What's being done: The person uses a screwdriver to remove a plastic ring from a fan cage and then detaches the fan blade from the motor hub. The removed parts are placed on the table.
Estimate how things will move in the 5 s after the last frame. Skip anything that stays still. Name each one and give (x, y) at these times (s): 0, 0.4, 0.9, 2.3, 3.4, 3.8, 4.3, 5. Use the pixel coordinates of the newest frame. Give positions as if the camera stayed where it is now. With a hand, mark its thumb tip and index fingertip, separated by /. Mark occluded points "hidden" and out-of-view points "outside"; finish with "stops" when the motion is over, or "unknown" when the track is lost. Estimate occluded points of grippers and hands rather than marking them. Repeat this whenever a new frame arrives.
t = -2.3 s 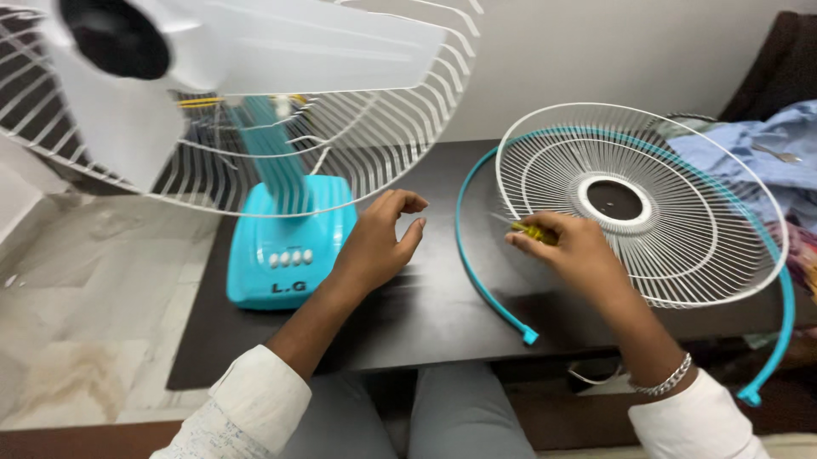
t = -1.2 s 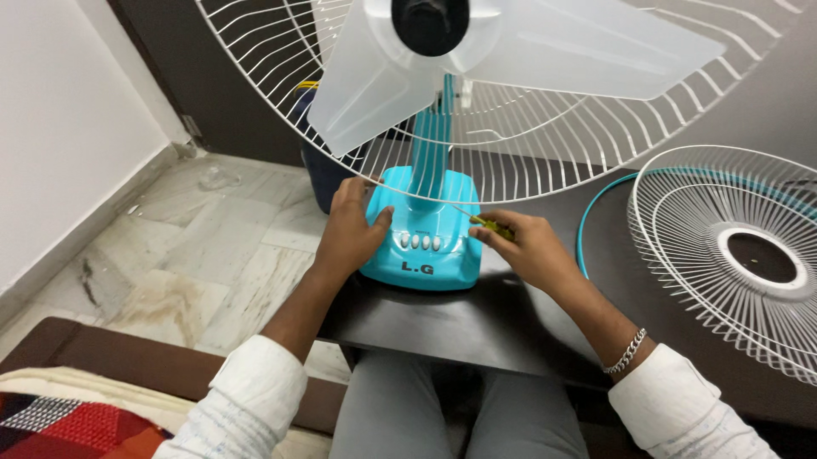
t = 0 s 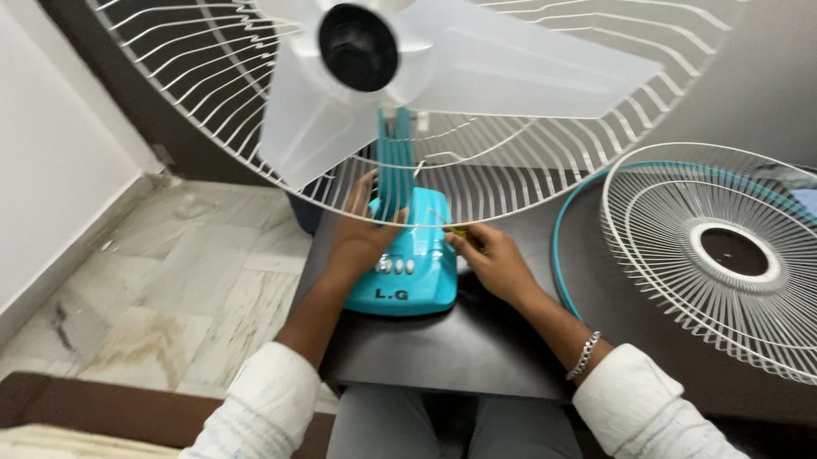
turquoise table fan: (394, 168) (397, 159) (395, 156) (385, 144) (383, 149) (372, 147) (381, 153) (381, 153)
yellow-handled screwdriver: (460, 233) (455, 232) (459, 231) (542, 195) (565, 183) (562, 177) (645, 169) (607, 119)
black round blade cap: (357, 47) (357, 47) (357, 47) (357, 47) (357, 47) (357, 47) (372, 52) (380, 59)
translucent white three-wing fan blade: (364, 61) (364, 61) (364, 61) (364, 61) (364, 61) (364, 61) (361, 37) (384, 51)
left hand: (403, 215)/(377, 168) (403, 218)/(378, 170) (402, 222)/(374, 169) (271, 170)/(268, 145) (276, 191)/(252, 157) (288, 123)/(243, 59) (364, 95)/(386, 36) (372, 84)/(389, 41)
right hand: (448, 238)/(447, 232) (448, 238)/(446, 230) (448, 238)/(447, 231) (503, 193)/(528, 185) (533, 172)/(544, 173) (531, 170)/(544, 170) (584, 152)/(621, 147) (566, 103)/(592, 115)

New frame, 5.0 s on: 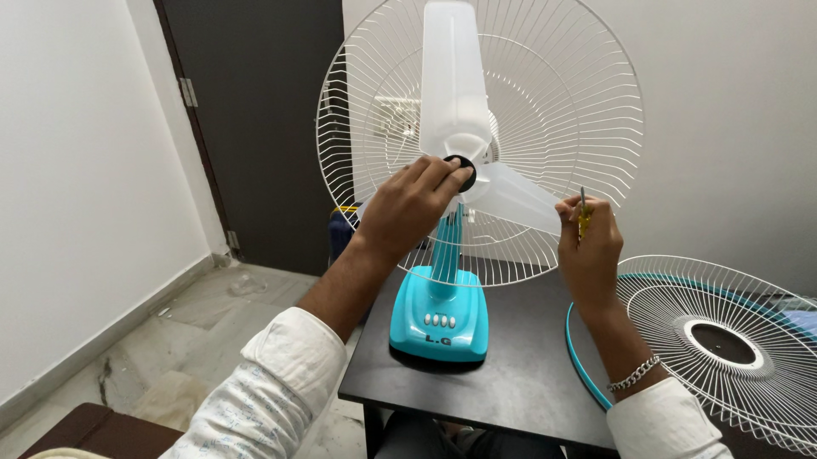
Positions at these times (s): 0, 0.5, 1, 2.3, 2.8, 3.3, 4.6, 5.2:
yellow-handled screwdriver: (583, 214) (574, 221) (580, 220) (600, 200) (594, 203) stops
left hand: (450, 185)/(463, 166) (463, 190)/(451, 156) (455, 186)/(456, 159) (463, 185)/(481, 171) (460, 187)/(480, 169) (445, 194)/(465, 167) (458, 193)/(469, 174) (463, 198)/(480, 173)

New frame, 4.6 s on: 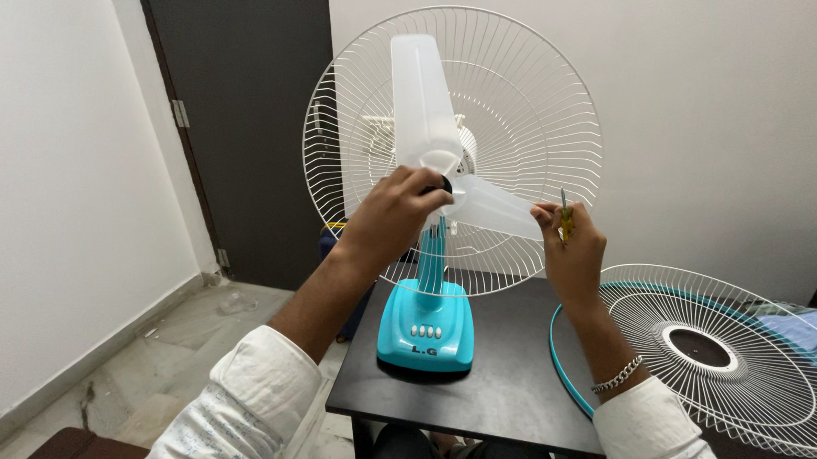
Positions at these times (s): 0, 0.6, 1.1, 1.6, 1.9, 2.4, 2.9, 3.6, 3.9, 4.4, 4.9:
yellow-handled screwdriver: (566, 217) (567, 217) (566, 216) (567, 218) (565, 220) (564, 229) (573, 253) (610, 290) (601, 284) (581, 273) (554, 260)
black round blade cap: (438, 187) (438, 188) (438, 186) (436, 183) (464, 224) (574, 425) hidden hidden hidden hidden hidden
translucent white three-wing fan blade: (437, 182) (438, 182) (438, 180) (436, 179) (436, 179) (436, 189) (423, 192) stops
left hand: (438, 206)/(447, 188) (442, 211)/(457, 188) (439, 211)/(456, 187) (434, 206)/(450, 189) (434, 215)/(443, 173) outside/(581, 441) (523, 426)/(528, 389) (404, 226)/(358, 171) (410, 249)/(365, 154) (431, 248)/(385, 174) (430, 243)/(400, 180)
right hand: (540, 207)/(553, 223) (540, 206)/(552, 222) (539, 208)/(552, 224) (541, 207)/(551, 222) (537, 209)/(552, 226) (537, 217)/(552, 233) (542, 243)/(558, 256) (591, 287)/(591, 303) (584, 279)/(577, 287) (551, 270)/(558, 278) (517, 264)/(537, 269)

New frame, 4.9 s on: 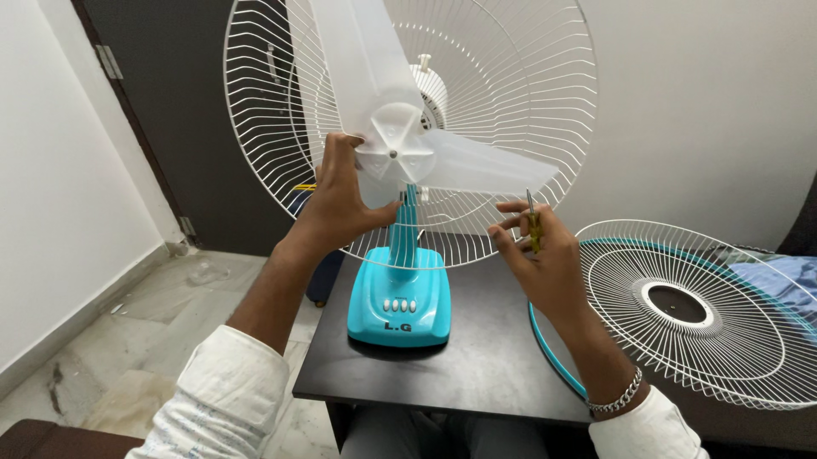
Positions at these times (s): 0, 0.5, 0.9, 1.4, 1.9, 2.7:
yellow-handled screwdriver: (534, 223) (551, 221) (585, 269) (674, 312) (797, 300) (763, 327)
translucent white three-wing fan blade: (393, 153) (383, 170) (464, 223) (598, 263) (720, 258) (702, 304)
left hand: (400, 210)/(363, 140) (378, 233)/(352, 151) (440, 280)/(433, 187) (570, 311)/(578, 232) (610, 299)/(617, 261) (576, 304)/(583, 277)
right hand: (495, 229)/(516, 233) (492, 233)/(537, 227) (508, 293)/(579, 260) (605, 325)/(681, 303) (731, 325)/(799, 294) (714, 351)/(763, 336)

